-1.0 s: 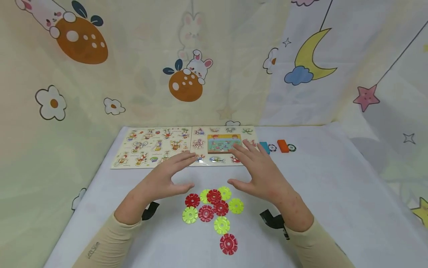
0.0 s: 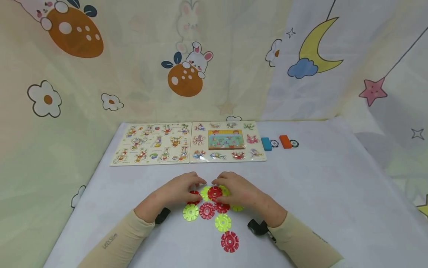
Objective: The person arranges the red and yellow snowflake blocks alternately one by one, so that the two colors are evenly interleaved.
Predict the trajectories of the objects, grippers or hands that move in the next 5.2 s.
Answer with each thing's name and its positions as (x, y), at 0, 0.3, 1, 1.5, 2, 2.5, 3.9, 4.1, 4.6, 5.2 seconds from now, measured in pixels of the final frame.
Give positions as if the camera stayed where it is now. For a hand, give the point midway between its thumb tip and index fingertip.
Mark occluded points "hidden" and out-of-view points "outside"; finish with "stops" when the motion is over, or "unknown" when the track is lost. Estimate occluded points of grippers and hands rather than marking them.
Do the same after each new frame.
red snowflake block: (215, 193) (215, 193) (215, 192) (213, 193) (213, 194) (189, 173) (148, 175) stops
yellow snowflake block: (225, 191) (225, 191) (226, 189) (227, 190) (227, 191) (227, 192) (228, 190) (227, 180) (211, 172) (169, 167)
left hand: (205, 193) (207, 194) (218, 195) (216, 197) (215, 197) (190, 175) (148, 177) stops
right hand: (215, 194) (220, 193) (227, 191) (227, 192) (227, 192) (228, 192) (228, 186) (227, 178) (211, 169) (169, 164)

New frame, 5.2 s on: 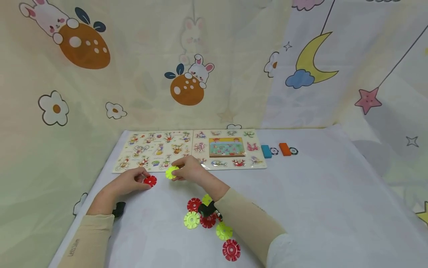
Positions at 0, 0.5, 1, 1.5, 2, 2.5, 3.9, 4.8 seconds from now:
yellow snowflake block: (172, 173) (163, 180) (163, 181) (163, 180) (163, 180) (163, 180) (163, 180) hidden
red snowflake block: (194, 205) (194, 205) (194, 205) (194, 205) (194, 205) (193, 204) (177, 180) (178, 179)
left hand: (150, 183) (150, 182) (151, 182) (163, 181) (162, 180) (162, 181) (162, 181) (181, 181)
right hand: (171, 170) (165, 181) (164, 182) (165, 181) (186, 201) (194, 207) (182, 181) (192, 184)

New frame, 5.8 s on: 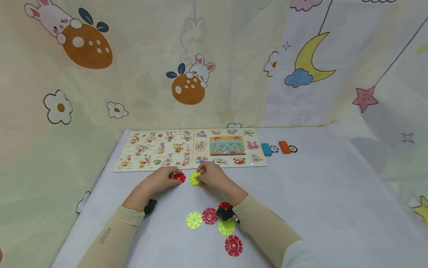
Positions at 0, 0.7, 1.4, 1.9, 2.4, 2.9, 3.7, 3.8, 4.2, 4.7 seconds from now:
red snowflake block: (210, 216) (210, 216) (210, 216) (208, 216) (210, 210) (205, 176) stops
left hand: (182, 179) (182, 179) (194, 179) (194, 179) (194, 179) (194, 179) (209, 177) stops
right hand: (198, 177) (197, 178) (197, 183) (209, 219) (209, 209) (206, 177) (209, 178) (210, 178) (198, 210) (194, 227)

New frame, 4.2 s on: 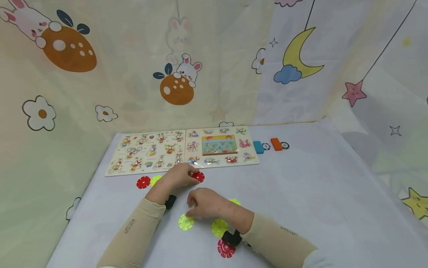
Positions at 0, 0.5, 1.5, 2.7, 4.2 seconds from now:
yellow snowflake block: (186, 222) (185, 222) (211, 175) (211, 175) hidden
red snowflake block: (217, 208) (217, 208) (217, 208) (217, 209) (223, 173)
left hand: (200, 178) (201, 178) (201, 178) (211, 176) (225, 175)
right hand: (189, 211) (185, 228) (215, 176) (218, 211) (228, 176)

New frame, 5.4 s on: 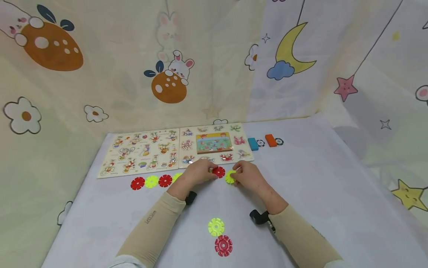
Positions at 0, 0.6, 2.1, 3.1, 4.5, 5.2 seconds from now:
red snowflake block: (223, 246) (223, 246) (223, 246) (247, 169) (243, 170) (244, 170)
yellow snowflake block: (216, 226) (216, 226) (216, 226) (216, 226) (208, 233) (259, 168)
left hand: (219, 173) (225, 173) (230, 171) (230, 171) (244, 170) (245, 171)
right hand: (232, 175) (235, 172) (225, 251) (249, 169) (213, 237) (260, 166)

